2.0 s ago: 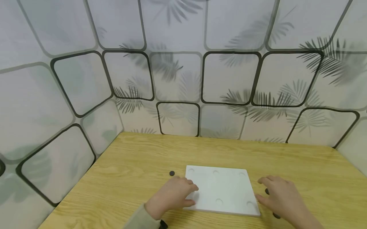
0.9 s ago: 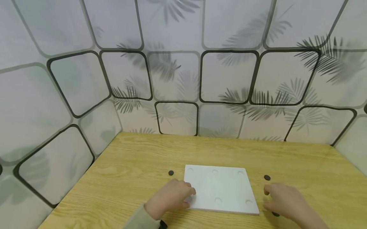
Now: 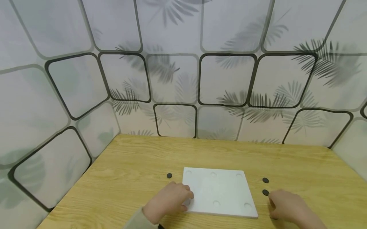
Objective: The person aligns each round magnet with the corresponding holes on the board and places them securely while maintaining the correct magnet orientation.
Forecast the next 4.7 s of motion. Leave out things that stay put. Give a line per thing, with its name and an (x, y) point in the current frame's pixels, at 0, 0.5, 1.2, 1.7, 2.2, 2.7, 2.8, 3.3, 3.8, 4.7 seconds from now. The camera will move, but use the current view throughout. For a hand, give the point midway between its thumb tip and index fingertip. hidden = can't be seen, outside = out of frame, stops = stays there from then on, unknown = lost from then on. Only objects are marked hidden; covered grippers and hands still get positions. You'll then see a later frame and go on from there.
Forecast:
round black magnet: (274, 215) (273, 213) (272, 214) (270, 210) (262, 205) (252, 202) (250, 201) (249, 204) stops
right hand: (273, 211) (277, 213) (273, 213) (272, 212) (264, 207) (253, 203) (252, 203) (250, 205) stops

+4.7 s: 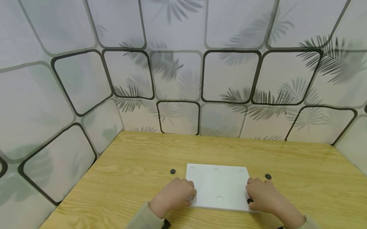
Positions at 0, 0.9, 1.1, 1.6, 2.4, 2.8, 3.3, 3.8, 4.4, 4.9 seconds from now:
right hand: (252, 202) (252, 202) (252, 201) (250, 196) (256, 193) (265, 192) (266, 189) stops

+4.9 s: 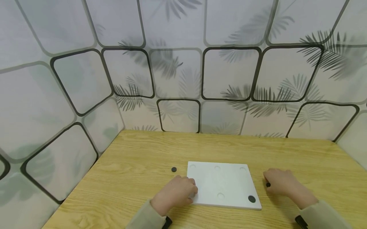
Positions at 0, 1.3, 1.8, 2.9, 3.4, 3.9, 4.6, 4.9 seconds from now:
round black magnet: (268, 184) (269, 185) (267, 181) (261, 176) (258, 174) (252, 172) (247, 169) (244, 168)
right hand: (269, 186) (270, 186) (268, 183) (262, 178) (258, 176) (253, 173) (248, 170) (246, 169)

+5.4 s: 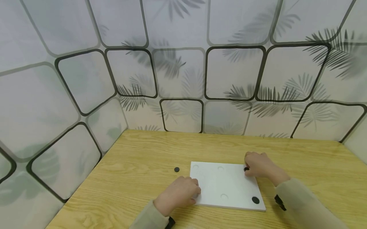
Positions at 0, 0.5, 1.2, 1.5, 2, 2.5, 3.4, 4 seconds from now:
right hand: (247, 170) (248, 170) (247, 170) (247, 171) (253, 170) (264, 170) (273, 174) (275, 175)

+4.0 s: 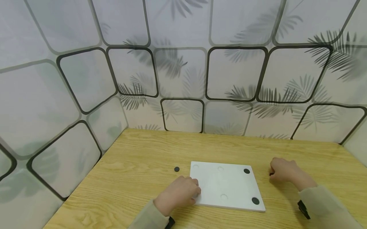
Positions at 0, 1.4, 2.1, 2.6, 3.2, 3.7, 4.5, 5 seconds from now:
round black magnet: (271, 174) (250, 178) (232, 179) (224, 191) (223, 200) (223, 200) (227, 201) (226, 199)
right hand: (275, 176) (251, 180) (233, 180) (225, 191) (225, 200) (224, 201) (228, 200) (227, 199)

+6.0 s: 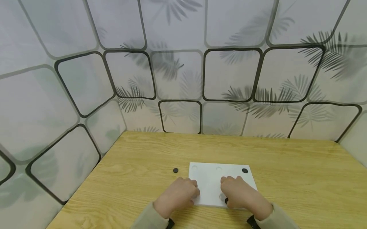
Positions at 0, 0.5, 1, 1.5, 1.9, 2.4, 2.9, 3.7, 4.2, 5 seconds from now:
right hand: (228, 199) (225, 199) (223, 198) (224, 197) (227, 193) (243, 192) (245, 195) (249, 201) stops

